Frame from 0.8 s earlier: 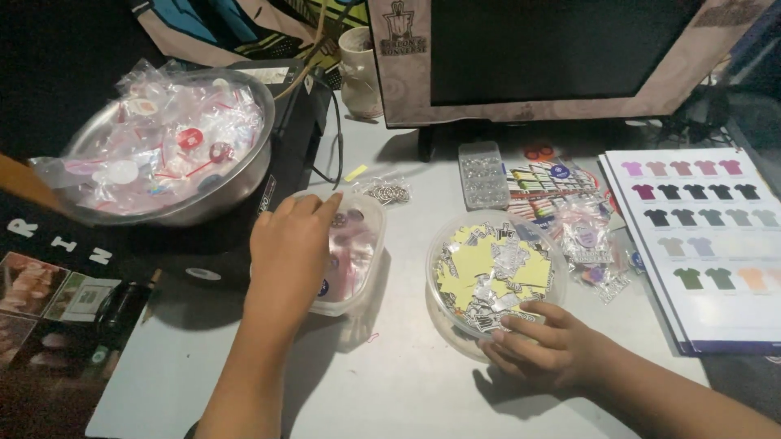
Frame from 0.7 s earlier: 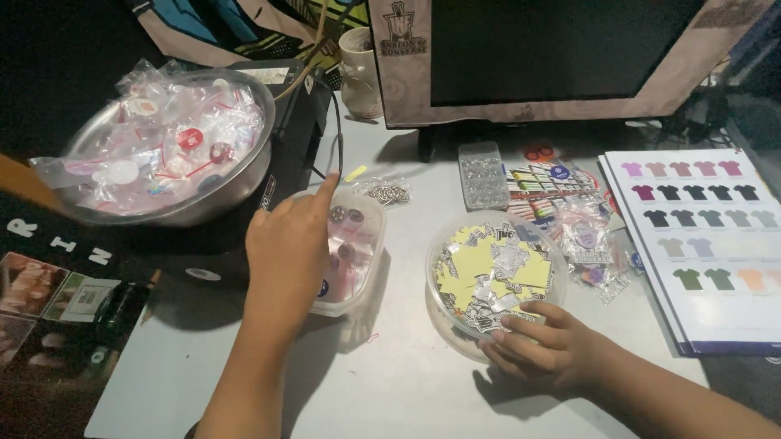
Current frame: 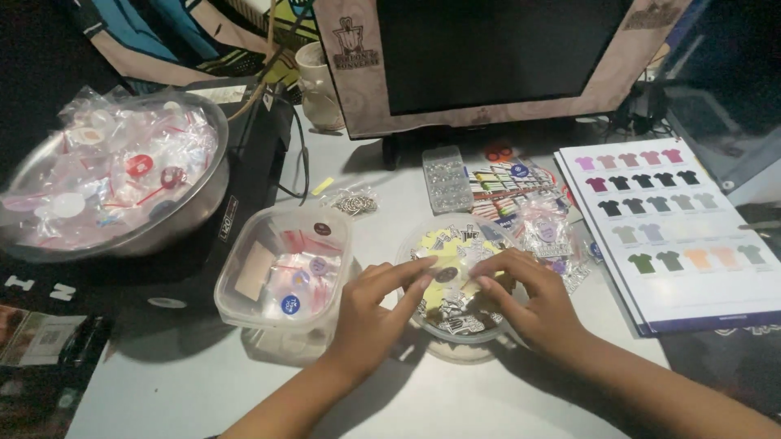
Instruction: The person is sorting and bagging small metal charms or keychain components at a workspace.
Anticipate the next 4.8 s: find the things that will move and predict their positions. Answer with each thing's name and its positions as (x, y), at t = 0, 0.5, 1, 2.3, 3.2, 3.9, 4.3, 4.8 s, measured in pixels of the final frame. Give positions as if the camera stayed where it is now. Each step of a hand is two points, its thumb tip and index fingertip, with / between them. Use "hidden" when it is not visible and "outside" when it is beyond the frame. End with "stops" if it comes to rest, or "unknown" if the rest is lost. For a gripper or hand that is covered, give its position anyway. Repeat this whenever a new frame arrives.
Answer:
small clear zip bag with dark round label: (447, 273) (462, 280) (466, 295) (454, 297) (444, 289) stops
black-and-white logo sticker: (471, 259) (471, 259) (471, 259) (471, 259) (471, 259) (479, 271) (486, 259) (494, 264)
left hand: (428, 283)/(434, 261) (452, 292)/(450, 256) (462, 302)/(465, 279) (461, 311)/(452, 273) (456, 303)/(447, 266) stops
right hand: (480, 282)/(472, 277) (478, 279)/(478, 280) (468, 303)/(476, 301) (467, 312)/(461, 306) (479, 290)/(482, 242) (479, 287)/(483, 260) (485, 268)/(486, 264) (493, 274)/(500, 267)

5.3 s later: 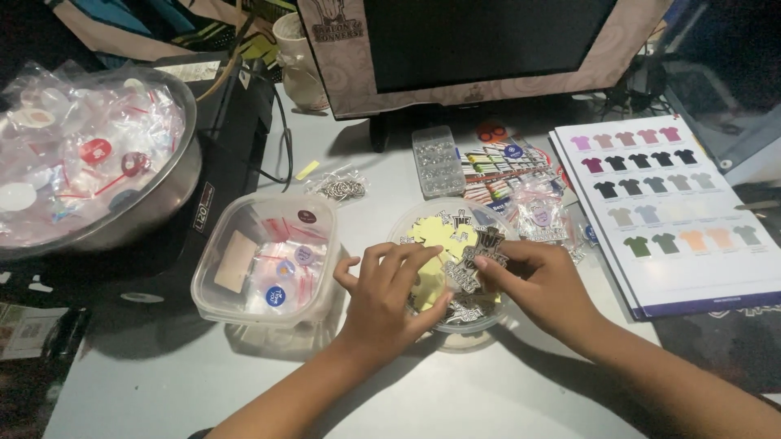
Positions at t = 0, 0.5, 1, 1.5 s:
small clear zip bag with dark round label: (433, 278) (440, 289) (444, 289) (455, 302)
black-and-white logo sticker: (475, 268) (471, 272) (477, 272) (487, 285)
left hand: (447, 290)/(437, 253) (460, 304)/(446, 262) (461, 303)/(445, 262) (472, 314)/(458, 280)
right hand: (477, 260)/(482, 289) (473, 276)/(489, 278) (464, 280)/(473, 283) (468, 298)/(459, 284)

